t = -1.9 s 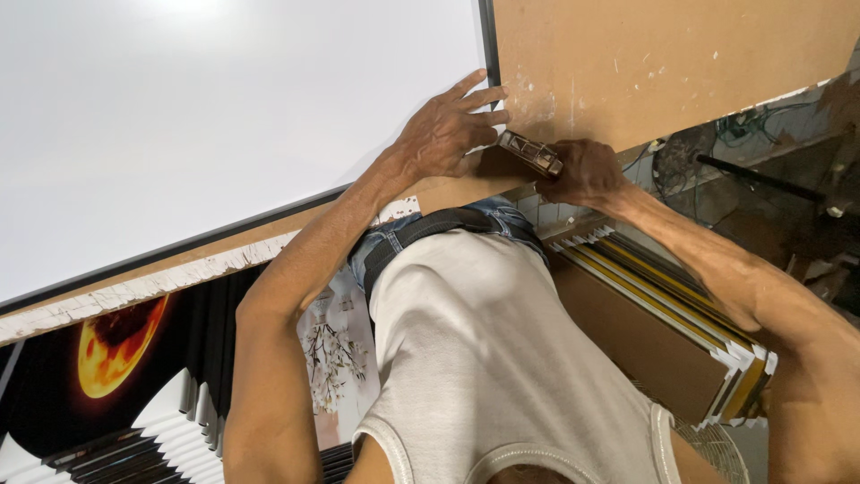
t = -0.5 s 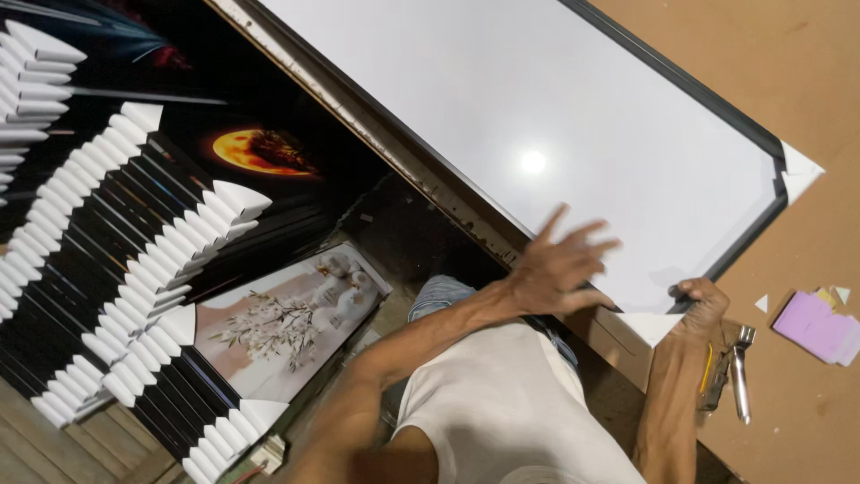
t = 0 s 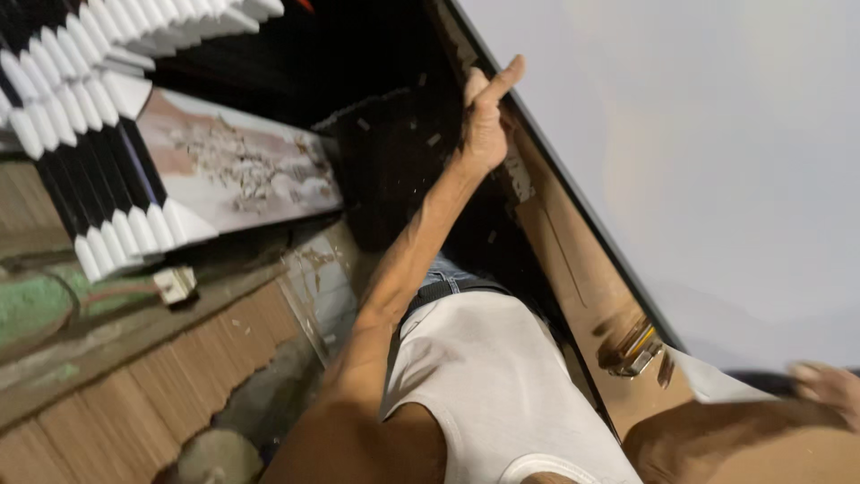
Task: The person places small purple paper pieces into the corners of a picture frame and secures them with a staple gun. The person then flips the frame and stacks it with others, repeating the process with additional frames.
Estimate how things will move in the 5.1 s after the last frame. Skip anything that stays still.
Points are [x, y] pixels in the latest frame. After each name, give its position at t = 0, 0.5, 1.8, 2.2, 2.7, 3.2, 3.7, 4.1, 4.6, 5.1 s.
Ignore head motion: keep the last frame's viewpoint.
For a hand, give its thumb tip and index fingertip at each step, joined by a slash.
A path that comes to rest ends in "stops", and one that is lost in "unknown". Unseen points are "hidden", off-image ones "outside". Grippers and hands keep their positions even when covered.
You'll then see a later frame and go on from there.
black picture frame with green vase print: [685, 175] [591, 185] [319, 155] [250, 152] [244, 157] [324, 145] stops
left hand: [515, 64]/[501, 70] [475, 245]/[496, 239] [240, 214]/[181, 183] [255, 233]/[190, 183] [250, 241]/[193, 189] [268, 218]/[211, 176] [468, 64]/[465, 32] outside outside outside

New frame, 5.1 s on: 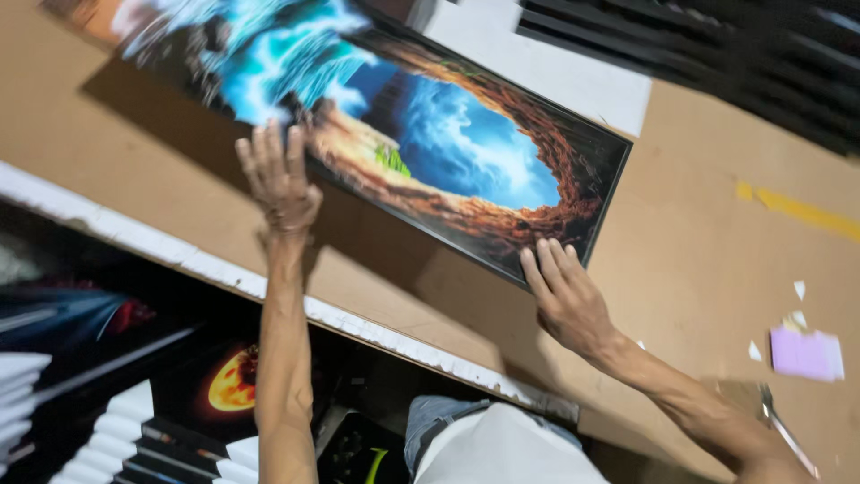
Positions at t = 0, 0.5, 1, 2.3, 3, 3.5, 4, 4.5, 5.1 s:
black picture frame with sea cave print: [370, 114] [567, 287] [477, 226] [452, 286] [475, 300] [483, 292] [465, 291] [444, 290] [440, 307]
purple and white paper corner piece: hidden hidden hidden [780, 370] [775, 369] [788, 375] [751, 369] [713, 394] [706, 324]
left hand: [310, 169]/[293, 133] [426, 243]/[429, 253] [489, 223]/[465, 200] [482, 233]/[451, 233] [497, 242]/[476, 245] [511, 242]/[489, 239] [490, 236]/[483, 230] [486, 233]/[479, 227] [686, 302]/[682, 301]
right hand: [549, 291]/[529, 250] [828, 374]/[808, 345] [749, 317]/[809, 190] [765, 461]/[805, 453] [735, 378]/[825, 367] [755, 386]/[849, 380] [745, 375]/[763, 365] [678, 398]/[726, 387] [727, 340]/[733, 338]

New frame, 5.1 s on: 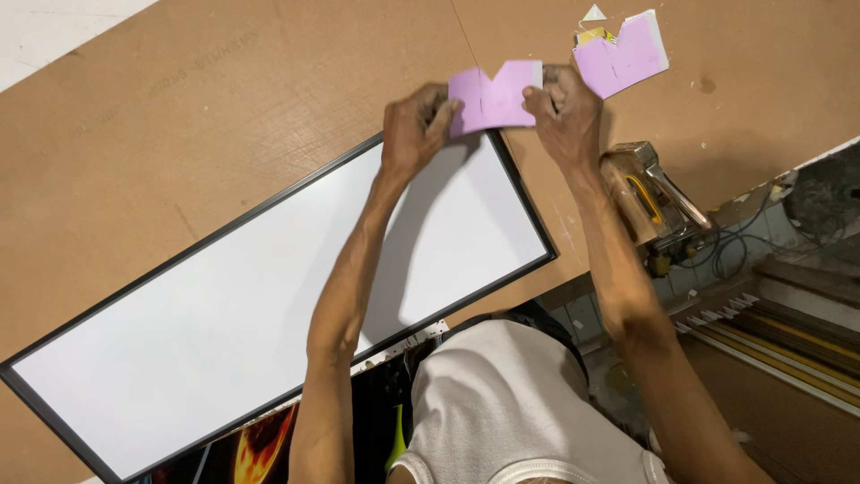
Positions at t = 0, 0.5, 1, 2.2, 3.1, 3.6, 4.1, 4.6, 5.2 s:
black picture frame with sea cave print: [282, 302] [282, 302] [282, 302] [282, 302] [273, 293] [282, 299] [310, 283] [310, 278] [295, 283]
metal staple gun with yellow grip: [649, 195] [649, 195] [649, 195] [649, 195] [649, 195] [623, 139] [521, 50] [521, 58] [512, 38]
purple and white paper corner piece: [494, 98] [472, 95] [473, 95] [471, 101] [462, 87] [466, 87] stops
left hand: [455, 98]/[456, 94] [441, 87]/[432, 89] [446, 97]/[442, 95] [463, 114]/[464, 90] [482, 112]/[454, 93] [486, 113]/[462, 95] [493, 118]/[474, 96] [500, 121]/[479, 97] [495, 115]/[472, 95]
right hand: [529, 91]/[537, 78] [494, 106]/[500, 108] [492, 118]/[496, 118] [485, 123]/[483, 98] [571, 128]/[578, 87] [651, 163]/[624, 136] [575, 42]/[557, 28] [566, 62]/[552, 41] [551, 40]/[552, 20]

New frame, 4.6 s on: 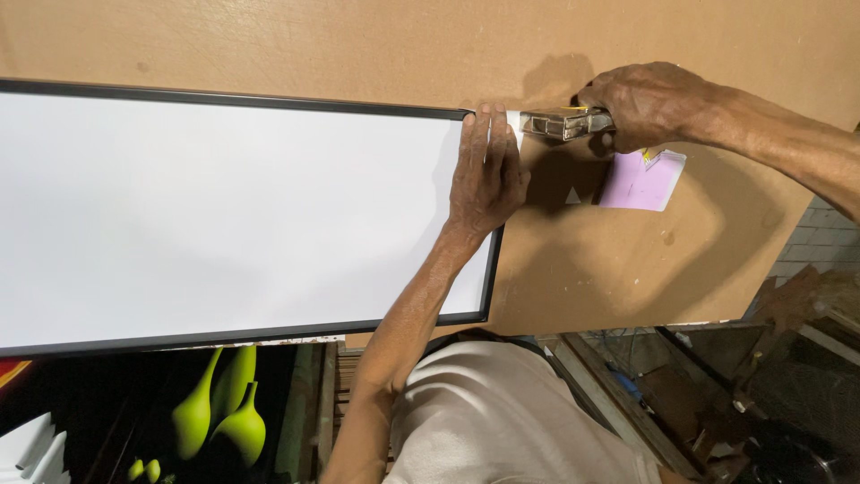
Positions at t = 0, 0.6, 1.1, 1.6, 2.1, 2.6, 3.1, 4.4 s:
black picture frame with sea cave print: [202, 215] [178, 217] [176, 228] [186, 286] [269, 342] stops
metal staple gun with yellow grip: [571, 125] [569, 92] [632, 102] [632, 102] [632, 102] hidden hidden hidden
purple and white paper corner piece: [642, 180] [642, 180] [642, 180] [640, 171] [594, 291] [528, 342] [481, 308] [470, 300]
left hand: [508, 160]/[506, 125] [506, 150]/[499, 117] [450, 216]/[444, 199] [469, 285]/[472, 278] [517, 319]/[526, 302] [519, 367]/[493, 336] [460, 321]/[461, 307] [449, 305]/[447, 295]
right hand: [595, 150]/[595, 120] [592, 115]/[603, 96] [612, 151]/[658, 141] [592, 161]/[628, 160] [645, 238]/[630, 238] [535, 284]/[532, 279] [497, 273]/[493, 261] [485, 260]/[478, 241]

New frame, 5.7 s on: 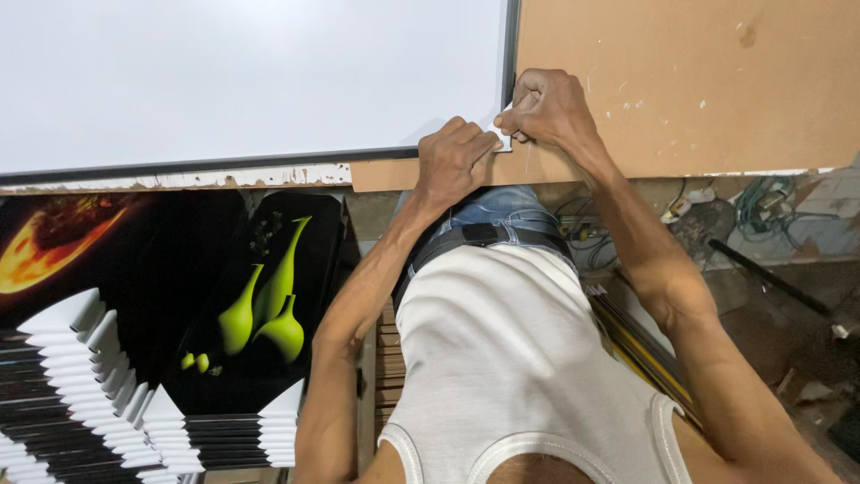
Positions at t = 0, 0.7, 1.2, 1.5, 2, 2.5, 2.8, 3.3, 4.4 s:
black picture frame with sea cave print: [228, 74] [228, 74] [228, 74] [228, 74] [228, 74] [228, 74] [228, 74] [228, 74] [29, 87]
metal staple gun with yellow grip: hidden hidden hidden hidden [561, 180] [551, 181] [551, 186] [604, 136] [666, 66]
purple and white paper corner piece: [503, 137] [497, 121] [494, 144] [500, 144] [512, 149] [516, 146] [518, 145] [522, 143] [492, 183]
left hand: [495, 146]/[493, 143] [486, 150]/[494, 129] [476, 164]/[492, 159] [478, 159]/[490, 160] [493, 160]/[497, 162] [493, 160]/[507, 161] [501, 169]/[506, 163] [497, 156]/[509, 152] [220, 138]/[224, 143]
right hand: [503, 116]/[519, 113] [498, 136]/[503, 118] unknown

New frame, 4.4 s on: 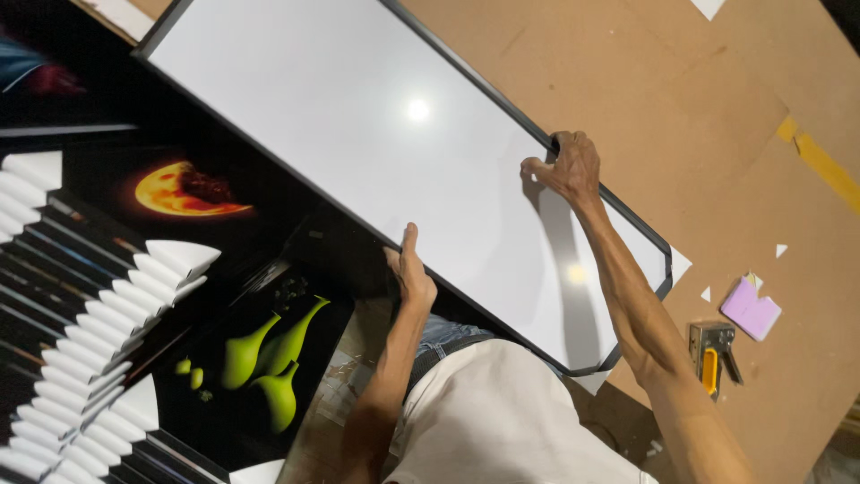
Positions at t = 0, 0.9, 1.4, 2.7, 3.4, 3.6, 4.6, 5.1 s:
black picture frame with sea cave print: [410, 155] outside [616, 150] [441, 135] [447, 132] stops
purple and white paper corner piece: [591, 382] [429, 200] outside hidden hidden hidden hidden hidden
purple and white paper corner piece: [750, 309] [750, 309] hidden [757, 321] [725, 261] [731, 238] [724, 222] [677, 227]
right hand: [524, 165]/[553, 146] outside [719, 362]/[722, 345] [704, 314]/[762, 332] [700, 280]/[735, 275] [692, 267]/[715, 256] [697, 245]/[717, 237] [645, 250]/[647, 246]

